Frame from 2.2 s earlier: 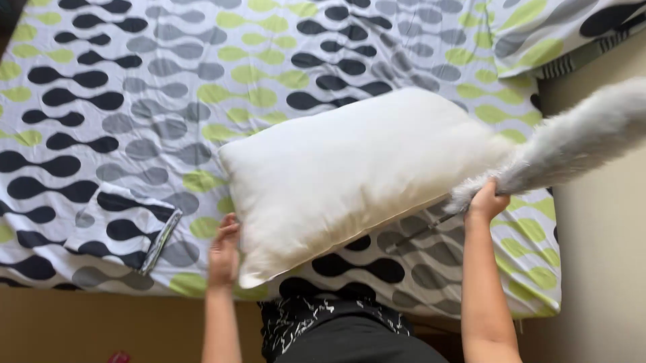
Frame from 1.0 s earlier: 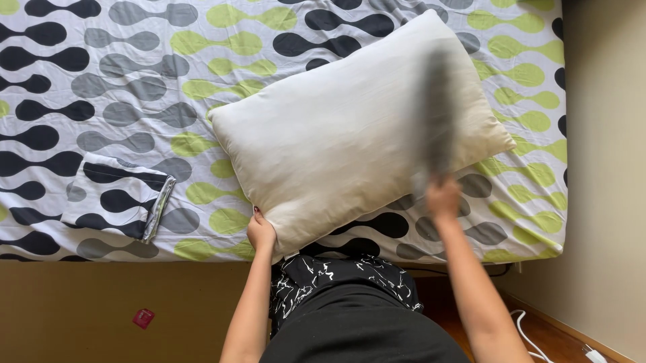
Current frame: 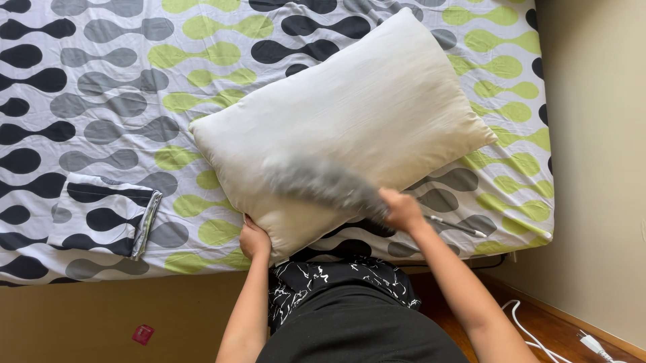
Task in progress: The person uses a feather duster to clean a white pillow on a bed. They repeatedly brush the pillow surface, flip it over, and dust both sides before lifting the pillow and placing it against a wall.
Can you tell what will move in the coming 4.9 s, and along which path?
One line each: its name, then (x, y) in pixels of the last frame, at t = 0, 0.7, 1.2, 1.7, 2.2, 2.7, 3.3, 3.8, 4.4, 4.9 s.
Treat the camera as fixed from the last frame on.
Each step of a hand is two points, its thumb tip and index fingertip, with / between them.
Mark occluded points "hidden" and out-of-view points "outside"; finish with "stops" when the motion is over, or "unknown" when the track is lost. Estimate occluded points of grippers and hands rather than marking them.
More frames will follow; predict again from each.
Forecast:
white pillow: (341, 129) (346, 132) (339, 136) (347, 129) (341, 132) (347, 133) (353, 131) (375, 88) (343, 109) (321, 162)
gray feather duster: (333, 188) (289, 235) (480, 115) (301, 216) (511, 167) (485, 169) stops
left hand: (248, 216)/(253, 223) (264, 222)/(256, 220) (254, 214)/(259, 222) (254, 214)/(261, 225) (247, 214)/(256, 224) (260, 211)/(265, 215) (288, 228)/(283, 236) (261, 217)/(237, 208) (188, 184)/(205, 159) (137, 216)/(178, 218)
right hand: (388, 201)/(382, 190) (332, 232)/(328, 230) (469, 135)/(475, 140) (349, 228)/(340, 218) (494, 177)/(499, 181) (404, 172)/(424, 172) (408, 149)/(409, 152) (412, 127)/(418, 110) (414, 231)/(406, 185) (491, 287)/(477, 233)

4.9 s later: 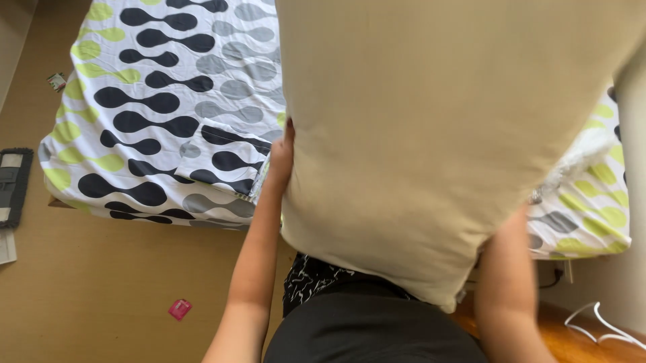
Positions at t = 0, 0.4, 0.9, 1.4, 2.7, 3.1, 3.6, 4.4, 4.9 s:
white pillow: (424, 116) (360, 192) (334, 201) (215, 190) outside outside outside outside outside
left hand: (287, 122)/(310, 136) (270, 198)/(278, 199) (253, 270)/(253, 260) (137, 279)/(146, 269) outside outside outside outside outside
right hand: (628, 157)/(609, 125) (486, 197)/(453, 171) (438, 210)/(417, 204) (322, 197)/(322, 189) (22, 93)/(34, 101) outside/(4, 71) outside outside outside

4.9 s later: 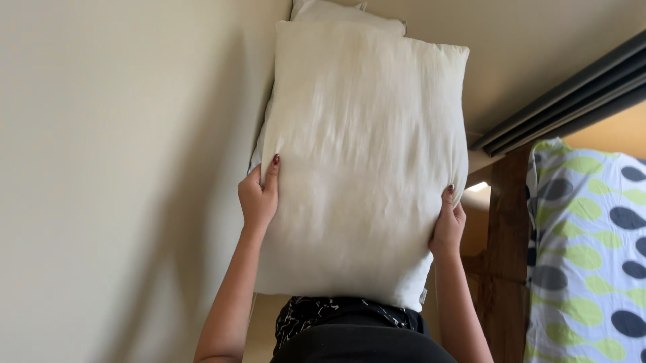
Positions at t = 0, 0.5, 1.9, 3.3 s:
white pillow: (361, 156) (348, 93) (331, 40) (343, 84)
left hand: (278, 159)/(278, 177) (285, 82)/(278, 109) (325, 58)/(305, 28) (271, 144)/(255, 131)
right hand: (452, 190)/(436, 187) (428, 116)/(413, 122) (375, 68)/(378, 79) (383, 158)/(385, 159)

